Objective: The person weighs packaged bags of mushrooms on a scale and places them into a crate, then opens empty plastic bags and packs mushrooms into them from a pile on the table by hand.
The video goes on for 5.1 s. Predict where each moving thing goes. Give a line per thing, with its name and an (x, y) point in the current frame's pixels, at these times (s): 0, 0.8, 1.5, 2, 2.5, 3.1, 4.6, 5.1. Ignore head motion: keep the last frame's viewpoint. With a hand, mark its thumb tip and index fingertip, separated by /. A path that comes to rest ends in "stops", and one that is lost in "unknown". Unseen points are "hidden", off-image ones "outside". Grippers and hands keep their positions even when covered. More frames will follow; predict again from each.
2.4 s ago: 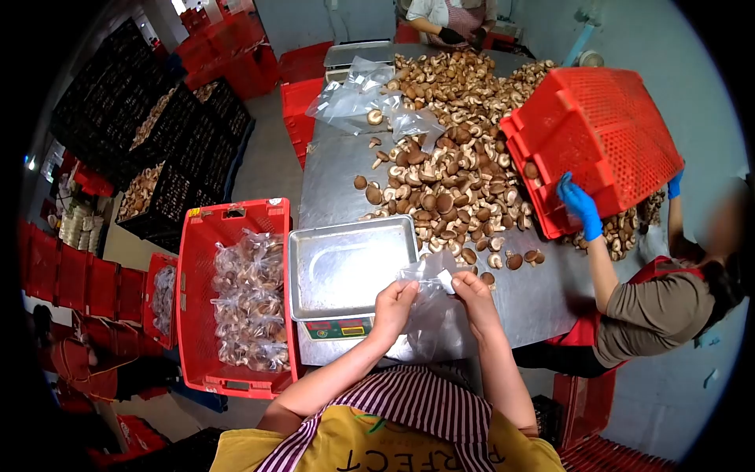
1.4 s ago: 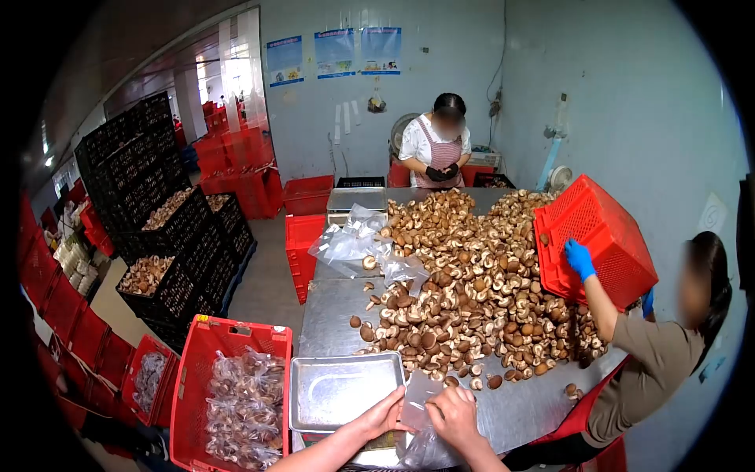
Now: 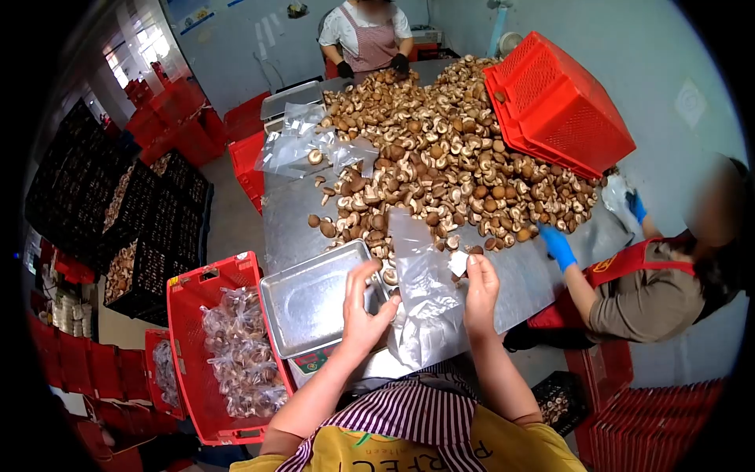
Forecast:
clear plastic bag: (422, 277) (441, 324) (445, 320) (463, 300) (553, 360) (510, 394) (498, 411) (596, 402)
small white label: (458, 263) (454, 291) (453, 289) (505, 281) (529, 337) (544, 376) (534, 400) (527, 368)
left hand: (395, 299)/(378, 269) (443, 291)/(438, 290) (440, 293)/(436, 294) (432, 274)/(428, 275) (518, 359)/(522, 351) (488, 366)/(502, 354) (486, 371)/(498, 358) (475, 370)/(482, 363)
right hand: (472, 259)/(462, 264) (468, 291)/(466, 288) (455, 285)/(456, 286) (518, 279)/(505, 286) (549, 330)/(543, 328) (549, 380)/(532, 379) (541, 404)/(531, 400) (568, 325)/(561, 307)

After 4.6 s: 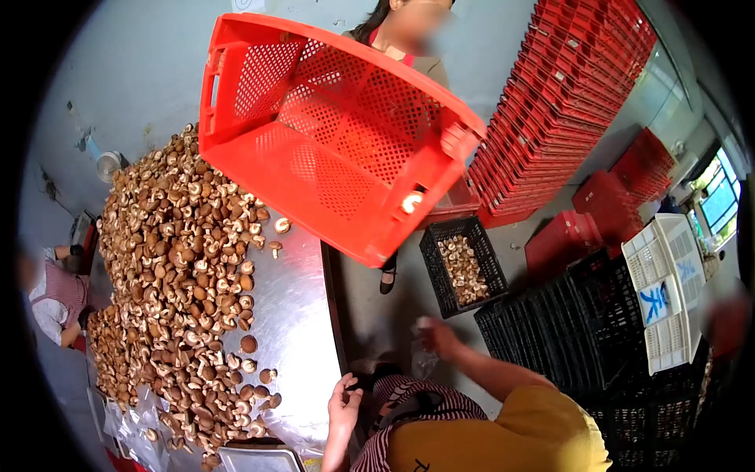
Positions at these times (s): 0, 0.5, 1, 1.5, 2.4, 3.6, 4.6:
clear plastic bag: (423, 358) (403, 353) stops
clear plastic bag: (301, 431) (301, 431) (301, 431) (295, 437) (286, 421) (278, 421) (278, 421)
small white label: (421, 323) (368, 353) (282, 392) (261, 394) hidden (258, 370) (335, 432)
left hand: (359, 392)/(350, 375) (356, 400)/(352, 389) (341, 416)/(329, 403) (313, 455)/(305, 449) (274, 435)/(273, 435) (257, 380)/(269, 364) (346, 430)/(327, 431)
right hand: (429, 318)/(420, 326) (284, 388)/(265, 381) (280, 380)/(275, 386) (253, 384)/(261, 397) (241, 317)/(251, 332) (253, 369)/(237, 358) (337, 440)/(315, 441)

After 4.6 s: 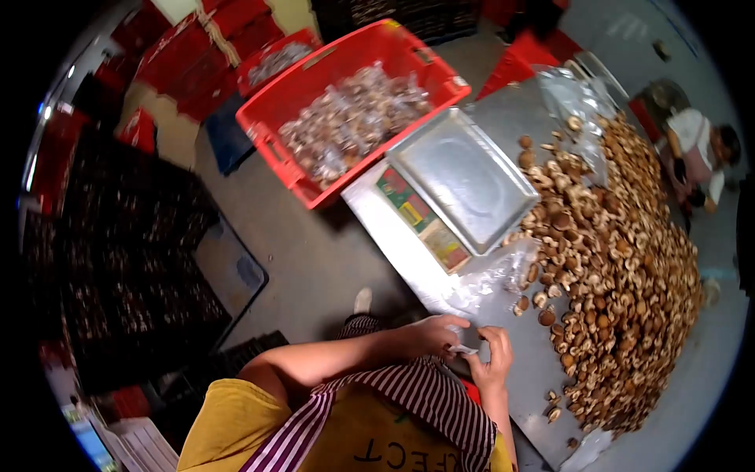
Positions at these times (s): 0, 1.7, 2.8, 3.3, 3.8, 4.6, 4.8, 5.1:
small white label: (462, 348) hidden (329, 319) (334, 317) (338, 316) stops
left hand: (450, 348)/(467, 334) (331, 331)/(323, 322) (333, 325)/(322, 318) (337, 325)/(324, 319) (340, 324)/(326, 318) stops
right hand: (461, 349)/(481, 333) (397, 277)/(399, 279) (433, 247)/(441, 245) (427, 231)/(438, 223) (423, 238)/(430, 234) (427, 240)/(430, 241) (438, 229)/(442, 231) (442, 238)/(447, 240)

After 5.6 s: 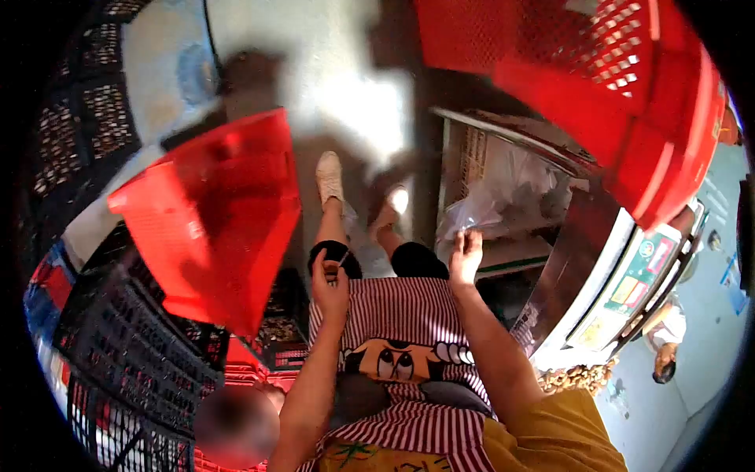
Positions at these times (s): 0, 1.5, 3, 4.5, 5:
clear plastic bag: (472, 215) (696, 367) (691, 317) (687, 294) (678, 327)
small white label: (342, 258) (717, 358) hidden hidden hidden
right hand: (464, 234)/(464, 238) (685, 380)/(690, 374) (675, 338)/(672, 341) (676, 317)/(679, 320) (665, 355)/(661, 358)

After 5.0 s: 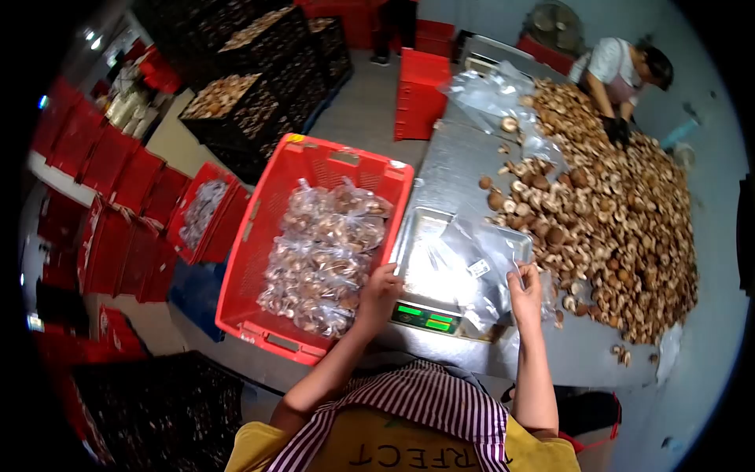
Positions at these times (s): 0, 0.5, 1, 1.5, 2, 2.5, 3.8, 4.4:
clear plastic bag: (478, 269) (481, 298) (471, 291) (529, 332) (567, 359) (582, 365) (554, 341) (585, 358)
left hand: (398, 285)/(396, 268) (430, 297)/(433, 279) (431, 301)/(435, 287) (499, 353)/(509, 338) (551, 344)/(549, 346) (572, 346)/(580, 342) (537, 338)/(539, 332) (565, 336)/(568, 336)
right hand: (512, 275)/(517, 276) (517, 293)/(516, 294) (502, 300)/(506, 303) (528, 352)/(529, 349) (589, 372)/(590, 378) (602, 364)/(605, 365) (557, 356)/(563, 333) (612, 360)/(618, 349)

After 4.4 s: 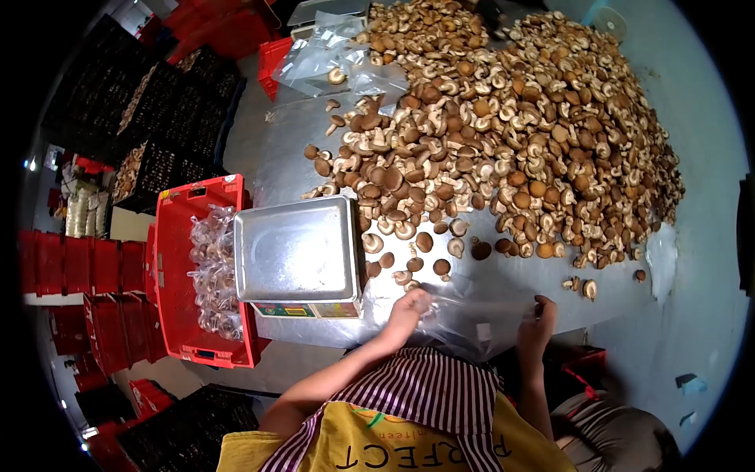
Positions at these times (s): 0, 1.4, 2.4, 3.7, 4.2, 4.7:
clear plastic bag: (474, 323) (484, 365) (435, 334) (443, 394) (449, 393) (438, 410)
left hand: (427, 301)/(434, 300) (467, 309)/(478, 313) (422, 289)/(430, 291) (467, 362)/(473, 353) (477, 366)/(482, 357) (471, 382)/(476, 379)
right hand: (534, 316)/(538, 299) (513, 395)/(517, 388) (489, 351)/(483, 349) (447, 413)/(447, 408) (429, 455)/(430, 452) (464, 433)/(466, 422)

